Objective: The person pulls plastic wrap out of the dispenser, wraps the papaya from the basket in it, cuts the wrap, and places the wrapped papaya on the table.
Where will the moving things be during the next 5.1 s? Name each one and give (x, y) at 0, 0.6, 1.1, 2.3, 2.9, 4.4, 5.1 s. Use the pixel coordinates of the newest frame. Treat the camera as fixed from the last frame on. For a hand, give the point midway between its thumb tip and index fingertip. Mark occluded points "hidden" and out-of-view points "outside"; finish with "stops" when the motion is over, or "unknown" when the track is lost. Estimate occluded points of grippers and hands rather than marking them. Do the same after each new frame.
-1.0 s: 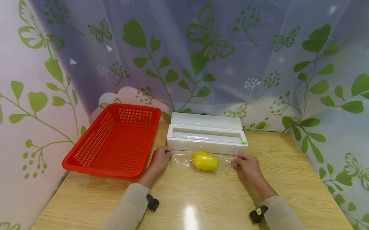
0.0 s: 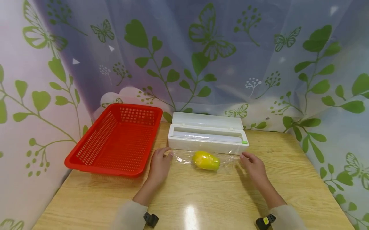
clear plastic wrap sheet: (205, 159) (209, 161) (209, 156) (206, 151) stops
left hand: (174, 149) (201, 154) (201, 154) (202, 152) (201, 151) (218, 141) (238, 140)
right hand: (238, 151) (214, 159) (211, 158) (210, 151) (210, 151) (236, 139) (238, 137)

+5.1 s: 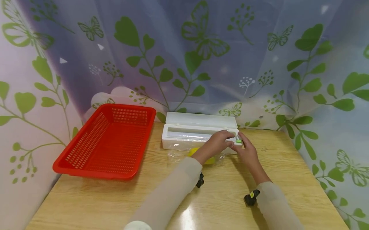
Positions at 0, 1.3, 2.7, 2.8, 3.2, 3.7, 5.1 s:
left hand: (232, 139) (239, 140) (212, 138) (208, 138) (195, 137) (186, 137) (169, 134)

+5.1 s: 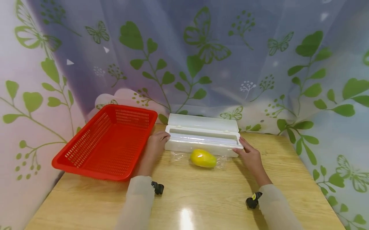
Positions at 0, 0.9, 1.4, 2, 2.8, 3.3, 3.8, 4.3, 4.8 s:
yellow papaya: (204, 158) (204, 158) (204, 158) (204, 158) (204, 158) (203, 165) stops
clear plastic wrap sheet: (201, 155) (202, 153) (203, 154) (204, 156) (203, 160) (202, 164) stops
left hand: (170, 136) (175, 137) (175, 139) (175, 143) (173, 153) (173, 159) (176, 155) (177, 165) (176, 164)
right hand: (233, 141) (233, 142) (232, 145) (233, 150) (231, 161) (228, 164) (224, 162) (219, 167) (217, 169)

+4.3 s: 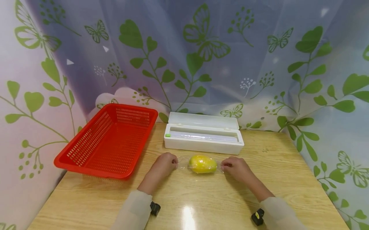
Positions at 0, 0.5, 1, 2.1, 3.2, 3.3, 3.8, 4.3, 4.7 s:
yellow papaya: (203, 164) (203, 164) (203, 164) (203, 168) (201, 174) stops
clear plastic wrap sheet: (201, 164) (202, 164) (202, 164) (203, 170) (202, 175) stops
left hand: (178, 163) (177, 163) (181, 158) (196, 161) (200, 164) stops
right hand: (220, 164) (218, 166) (218, 157) (208, 161) (208, 172) (208, 175) (206, 184) (202, 192) (202, 193)

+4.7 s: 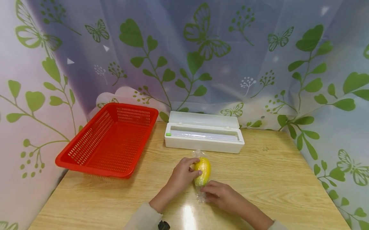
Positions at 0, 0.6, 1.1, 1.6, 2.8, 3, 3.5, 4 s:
right hand: (202, 191) (204, 186) (203, 186) (202, 184) (203, 165) stops

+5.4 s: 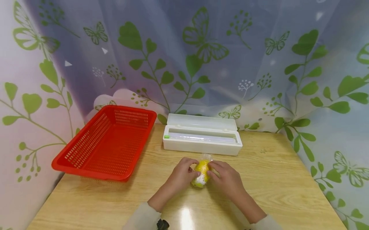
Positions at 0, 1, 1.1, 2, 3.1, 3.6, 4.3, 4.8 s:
clear plastic wrap sheet: (201, 172) (201, 172) (201, 173) (203, 180) (199, 177) (199, 175) stops
right hand: (207, 166) (209, 171) (209, 171) (206, 179) (201, 196) (201, 185) (201, 171) (201, 166)

